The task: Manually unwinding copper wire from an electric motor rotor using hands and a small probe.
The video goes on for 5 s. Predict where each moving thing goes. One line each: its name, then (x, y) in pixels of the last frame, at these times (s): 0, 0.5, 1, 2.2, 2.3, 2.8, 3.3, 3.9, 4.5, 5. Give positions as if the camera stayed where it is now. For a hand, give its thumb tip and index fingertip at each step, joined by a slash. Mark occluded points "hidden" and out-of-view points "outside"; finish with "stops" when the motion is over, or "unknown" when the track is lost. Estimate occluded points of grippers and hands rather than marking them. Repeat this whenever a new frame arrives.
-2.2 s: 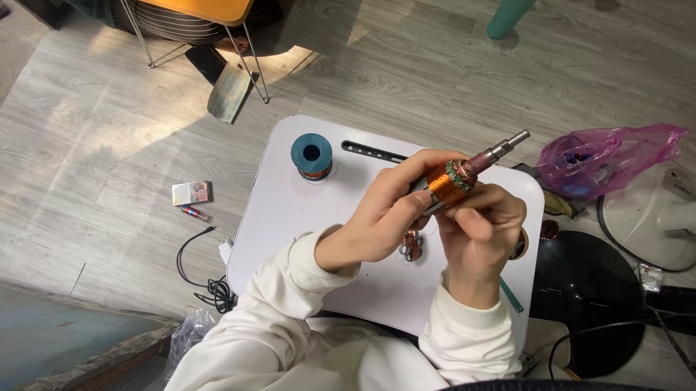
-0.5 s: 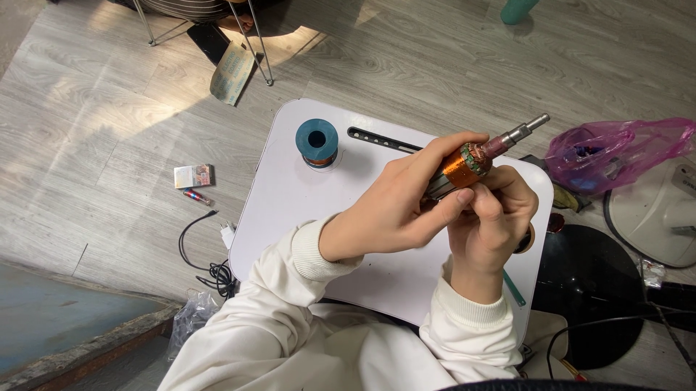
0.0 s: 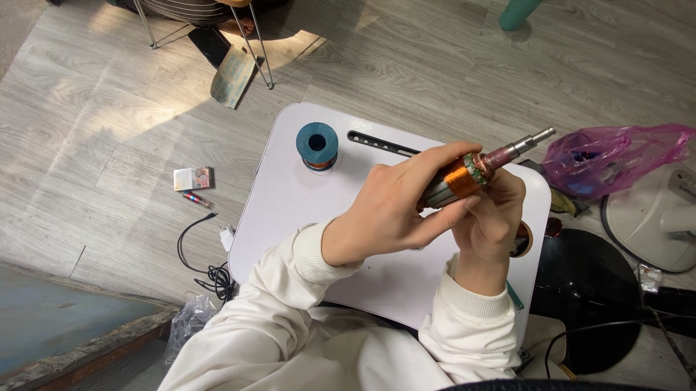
copper-wound motor rotor with steel shaft: (470, 174) (487, 184) (489, 203) (474, 194) (474, 194) (471, 194) (473, 191) (484, 186) (484, 189) (489, 194)
left hand: (469, 199)/(473, 150) (466, 194)/(485, 154) (470, 199)/(489, 176) (472, 206)/(476, 161) (473, 206)/(475, 161) (470, 206)/(475, 161) (461, 201)/(474, 158) (468, 186)/(484, 156) (455, 181)/(483, 161) (458, 181)/(487, 167)
right hand: (472, 190)/(460, 180) (500, 223)/(553, 186) (480, 217)/(497, 183) (467, 207)/(481, 179) (468, 208)/(483, 178) (471, 207)/(481, 178) (470, 204)/(499, 172) (468, 206)/(510, 138) (476, 200)/(496, 167) (480, 202)/(499, 172)

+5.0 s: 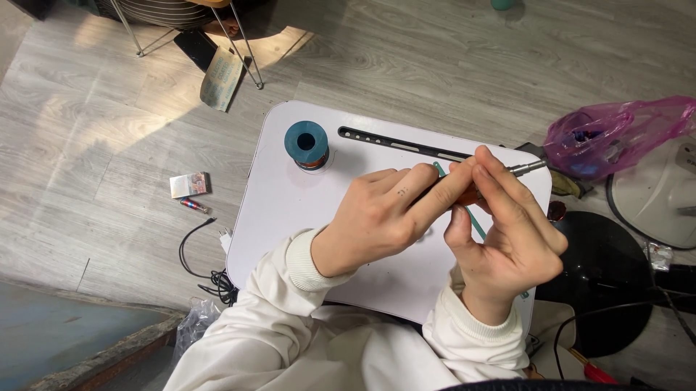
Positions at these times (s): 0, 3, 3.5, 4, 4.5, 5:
copper-wound motor rotor with steel shaft: (470, 191) (390, 132) (392, 134) (399, 143) (420, 142) (437, 145)
left hand: (440, 179)/(467, 163) (383, 153)/(377, 130) (383, 152)/(380, 130) (402, 153)/(382, 132) (427, 165)/(420, 127) (410, 160)/(446, 122)

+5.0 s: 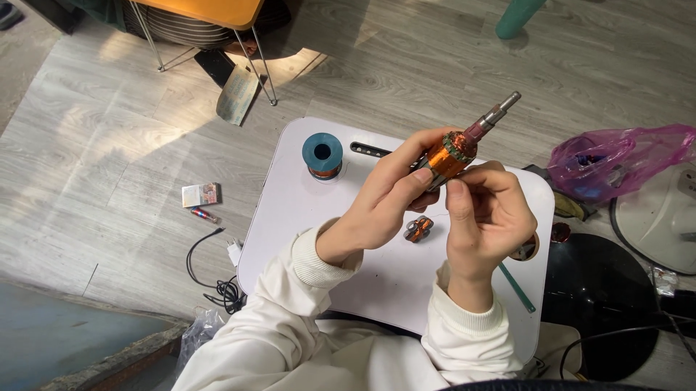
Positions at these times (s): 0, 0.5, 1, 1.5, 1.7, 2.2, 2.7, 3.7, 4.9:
copper-wound motor rotor with steel shaft: (454, 154) (451, 156) (453, 160) (467, 160) (466, 162) (450, 172) (445, 172) (437, 180) (447, 179)
small flower-shaped bobbin with copper wire: (419, 228) (414, 226) (420, 232) (423, 229) (425, 229) (413, 258) (405, 265) stops
left hand: (428, 167)/(462, 133) (429, 168)/(464, 133) (452, 184)/(465, 138) (444, 181)/(465, 128) (439, 182)/(464, 131) (448, 205)/(467, 141) (443, 203)/(467, 143) (427, 201)/(450, 155) (446, 200)/(445, 152)
right hand: (453, 176)/(458, 180) (457, 179)/(458, 182) (459, 179)/(460, 184) (468, 185)/(473, 188) (465, 188)/(469, 191) (456, 196)/(459, 201) (455, 196)/(454, 194) (437, 200)/(447, 206) (477, 188)/(500, 165)

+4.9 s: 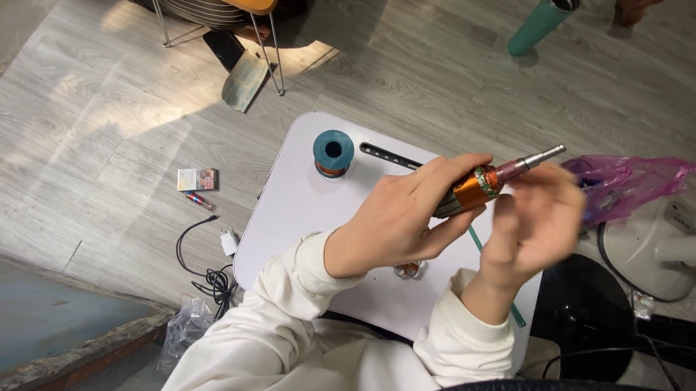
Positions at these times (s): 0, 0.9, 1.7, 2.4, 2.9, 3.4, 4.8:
copper-wound motor rotor with steel shaft: (478, 187) (487, 203) (490, 204) (500, 211) (503, 211) (495, 208) (481, 201)
left hand: (474, 207)/(482, 159) (468, 202)/(494, 172) (473, 197)/(493, 175) (480, 204)/(502, 186) (480, 208)/(507, 187) (472, 200)/(497, 182) (458, 206)/(489, 181)
right hand: (506, 198)/(530, 177) (483, 221)/(507, 194) (485, 218)/(512, 196) (491, 219)/(520, 208) (496, 220)/(525, 208) (493, 223)/(517, 202) (471, 212)/(502, 194)

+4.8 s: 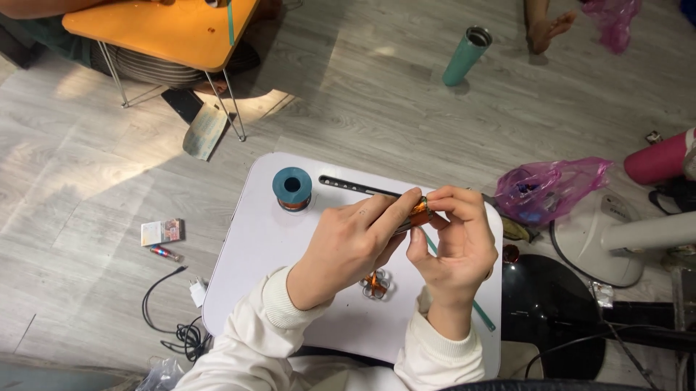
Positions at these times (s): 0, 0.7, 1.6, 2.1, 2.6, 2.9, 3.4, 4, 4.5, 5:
copper-wound motor rotor with steel shaft: (416, 213) (418, 210) (416, 211) (415, 211) (415, 211) (417, 212) (419, 213) (420, 214) (401, 189) (415, 192)
left hand: (401, 221)/(418, 195) (401, 225)/(419, 195) (401, 223)/(414, 192) (402, 225)/(415, 193) (403, 222)/(416, 194) (402, 222)/(417, 193) (402, 223)/(418, 193) (404, 224)/(419, 192) (407, 210)/(400, 174) (404, 201)/(423, 174)
right hand: (409, 223)/(432, 205) (409, 224)/(432, 202) (405, 226)/(431, 198) (406, 227)/(430, 200) (407, 226)/(429, 202) (413, 227)/(434, 202) (413, 226)/(432, 204) (413, 228)/(437, 203) (418, 214)/(418, 199) (415, 215)/(424, 216)

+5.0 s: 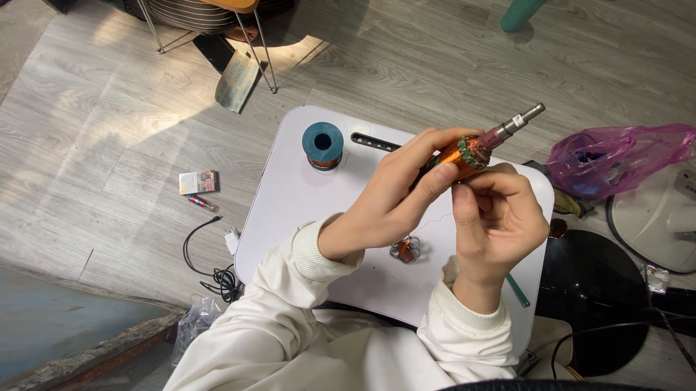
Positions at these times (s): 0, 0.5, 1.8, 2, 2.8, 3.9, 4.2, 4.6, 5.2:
small flower-shaped bobbin with copper wire: (406, 249) (411, 245) (397, 249) (397, 249) (397, 249) (397, 249) (398, 246) (393, 249) (388, 246)
left hand: (451, 167)/(477, 135) (451, 180)/(477, 138) (454, 173)/(478, 128) (450, 171)/(482, 125) (462, 185)/(484, 129) (454, 169)/(490, 130) (452, 164)/(486, 124) (450, 171)/(482, 130) (447, 177)/(481, 134)
right hand: (461, 183)/(470, 184) (464, 185)/(472, 191) (467, 179)/(466, 183) (469, 179)/(468, 184) (484, 176)/(482, 175) (479, 184)/(478, 177) (476, 181)/(475, 170) (472, 182)/(471, 176) (470, 186)/(473, 179)

